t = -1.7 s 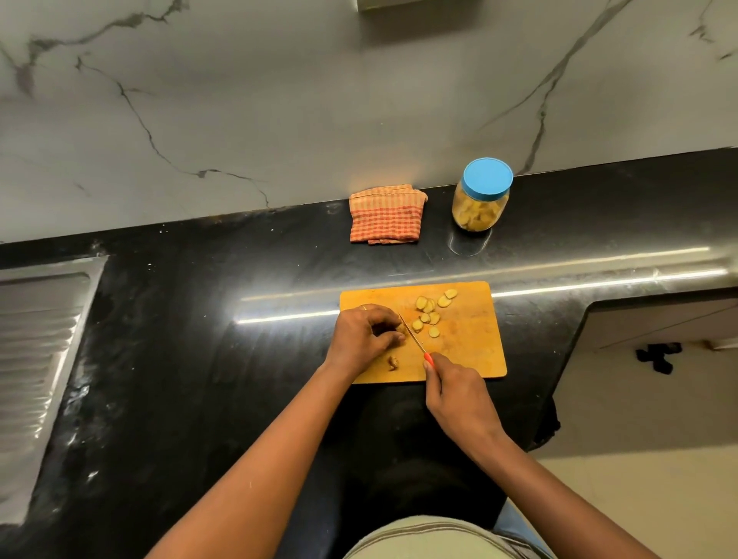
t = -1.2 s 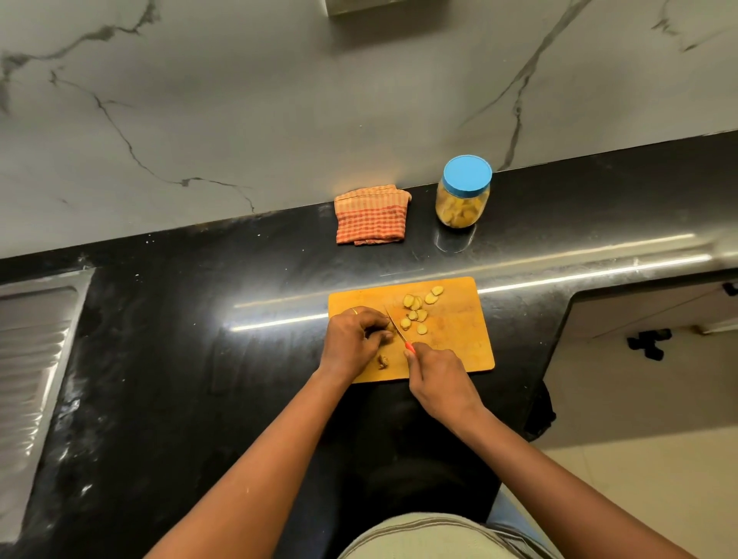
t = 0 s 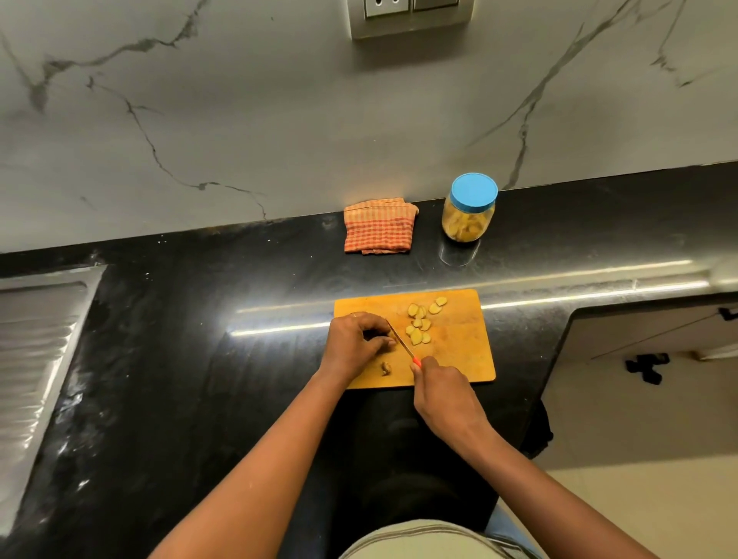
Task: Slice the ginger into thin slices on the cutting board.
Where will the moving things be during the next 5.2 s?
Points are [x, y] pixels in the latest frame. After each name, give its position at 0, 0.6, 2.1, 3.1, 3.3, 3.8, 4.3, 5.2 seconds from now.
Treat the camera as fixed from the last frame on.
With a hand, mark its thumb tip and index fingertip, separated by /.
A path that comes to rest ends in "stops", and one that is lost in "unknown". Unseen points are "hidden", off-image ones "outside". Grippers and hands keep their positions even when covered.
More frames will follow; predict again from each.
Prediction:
small knife with red handle: [406, 348] [404, 346] [407, 348] [405, 350] [404, 349] [399, 346] [420, 358] [407, 352]
right hand: [412, 362]/[418, 368] [412, 362]/[417, 365] [412, 362]/[416, 374] [413, 364]/[418, 371] [411, 362]/[415, 368] [406, 358]/[409, 365] [429, 372]/[434, 386] [412, 365]/[417, 372]

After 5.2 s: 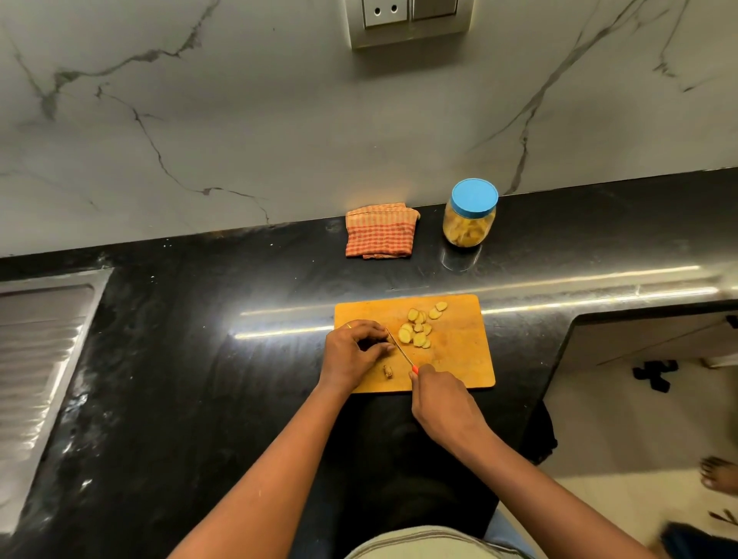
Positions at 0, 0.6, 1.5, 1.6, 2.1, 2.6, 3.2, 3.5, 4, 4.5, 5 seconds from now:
right hand: [411, 370]/[416, 377] [406, 369]/[413, 379] [419, 386]/[424, 397] [421, 384]/[428, 398] [405, 361]/[415, 374] [409, 368]/[416, 375] [410, 371]/[417, 378] [410, 369]/[417, 377] [404, 366]/[410, 374] [406, 368]/[407, 373] [412, 379]/[415, 385]

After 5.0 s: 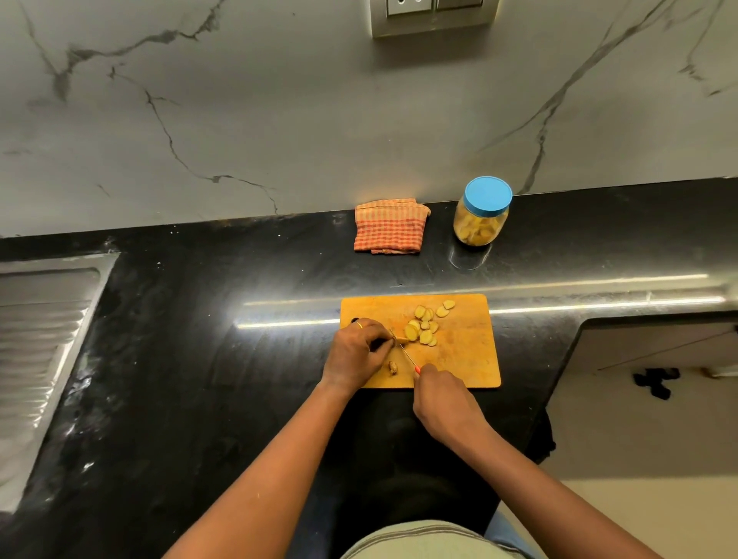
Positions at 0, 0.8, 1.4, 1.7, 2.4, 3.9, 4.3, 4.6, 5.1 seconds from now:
small knife with red handle: [409, 358] [431, 349] [424, 355] [423, 357] [420, 357] [426, 361] [427, 362] [423, 365] [420, 361]
left hand: [391, 344]/[389, 339] [410, 343]/[409, 325] [396, 336]/[399, 328] [407, 341]/[403, 328] [404, 347]/[400, 341] [411, 349]/[410, 345] [412, 350]/[410, 332] [412, 353]/[400, 340] [407, 350]/[405, 340]
right hand: [417, 376]/[420, 382] [435, 366]/[439, 377] [427, 369]/[431, 382] [428, 370]/[431, 386] [426, 372]/[430, 391] [430, 375]/[434, 395] [431, 377]/[436, 400] [425, 380]/[431, 405] [422, 376]/[426, 400]

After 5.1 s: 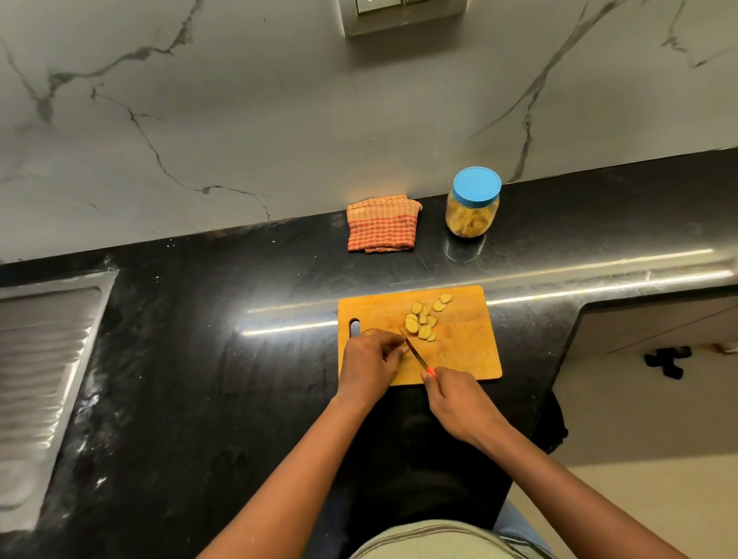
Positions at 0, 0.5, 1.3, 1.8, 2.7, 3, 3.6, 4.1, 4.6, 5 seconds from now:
small knife with red handle: [419, 357] [419, 361] [417, 362] [415, 359] [417, 366] [425, 370] [433, 354] [430, 366] [419, 360] [401, 359]
ginger root piece: [402, 345] [402, 346] [402, 350] [402, 348] [402, 350] [397, 343] [384, 331] [366, 326] [379, 342] [381, 344]
left hand: [405, 347]/[403, 337] [407, 349]/[402, 343] [406, 351]/[399, 341] [404, 352]/[401, 340] [404, 354]/[401, 343] [400, 351]/[399, 339] [396, 325]/[395, 312] [385, 328]/[378, 311] [382, 346]/[379, 329] [384, 345]/[380, 336]
right hand: [422, 371]/[427, 395] [423, 376]/[428, 396] [422, 378]/[427, 395] [419, 373]/[425, 389] [420, 378]/[426, 391] [432, 386]/[439, 402] [440, 364]/[451, 378] [440, 377]/[452, 394] [429, 372]/[440, 391] [407, 373]/[415, 390]

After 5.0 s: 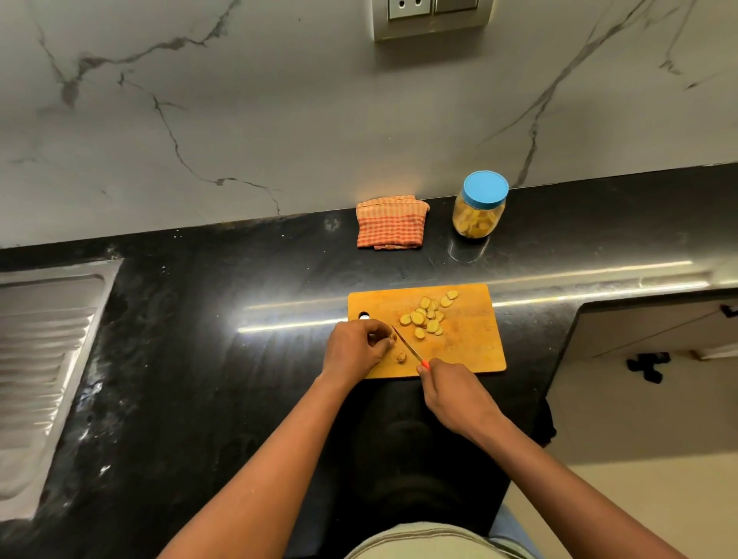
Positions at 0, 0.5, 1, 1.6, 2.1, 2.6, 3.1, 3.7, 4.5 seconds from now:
ginger root piece: [391, 337] [400, 327] [398, 333] [397, 333] [399, 334] [393, 335] [366, 357] hidden hidden
left hand: [394, 338]/[390, 329] [401, 331]/[398, 326] [400, 338]/[398, 334] [397, 338]/[395, 340] [397, 338]/[392, 342] [396, 337]/[394, 331] [369, 364]/[370, 346] [405, 365]/[397, 343] [397, 350]/[396, 341]
right hand: [418, 364]/[424, 380] [423, 355]/[429, 367] [420, 359]/[427, 371] [416, 355]/[422, 362] [423, 363]/[427, 372] [426, 357]/[433, 370] [421, 363]/[428, 376] [427, 363]/[434, 377] [417, 371]/[424, 384]

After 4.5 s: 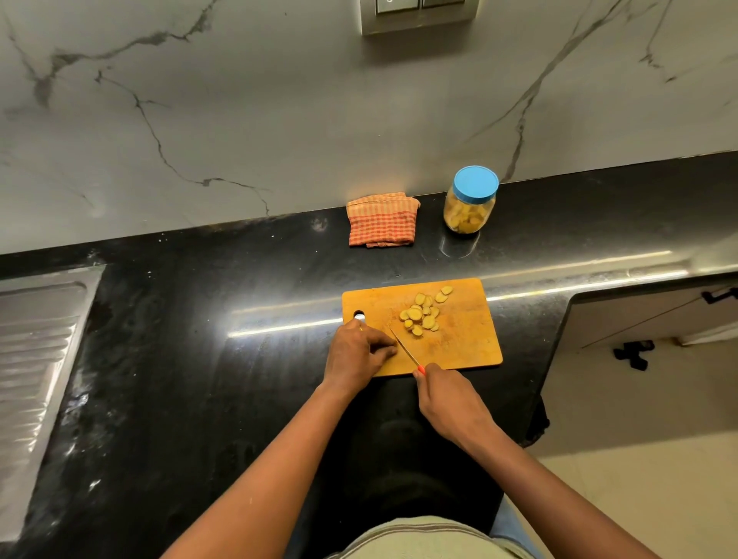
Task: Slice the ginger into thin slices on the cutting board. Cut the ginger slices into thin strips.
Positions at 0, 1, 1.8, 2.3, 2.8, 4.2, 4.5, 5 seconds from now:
small knife with red handle: [409, 355] [407, 360] [413, 352] [408, 355] [407, 354] [473, 311] [460, 327] [432, 336]
small ginger nub: [393, 348] [392, 349] [383, 357] [381, 362] [378, 366] hidden hidden [380, 367]
pile of ginger slices: [422, 313] [422, 313] [422, 313] [422, 313] [422, 313] [433, 301] [415, 315] [401, 328]
left hand: [394, 348]/[392, 338] [390, 348]/[392, 341] [383, 358]/[387, 346] [385, 370]/[384, 345] [384, 371]/[381, 353] [451, 301]/[439, 287] [428, 311]/[420, 303] [411, 312]/[404, 298]
right hand: [415, 368]/[422, 380] [415, 373]/[423, 384] [421, 364]/[429, 378] [417, 367]/[426, 382] [414, 366]/[423, 379] [480, 318]/[489, 340] [467, 337]/[474, 357] [433, 347]/[439, 364]

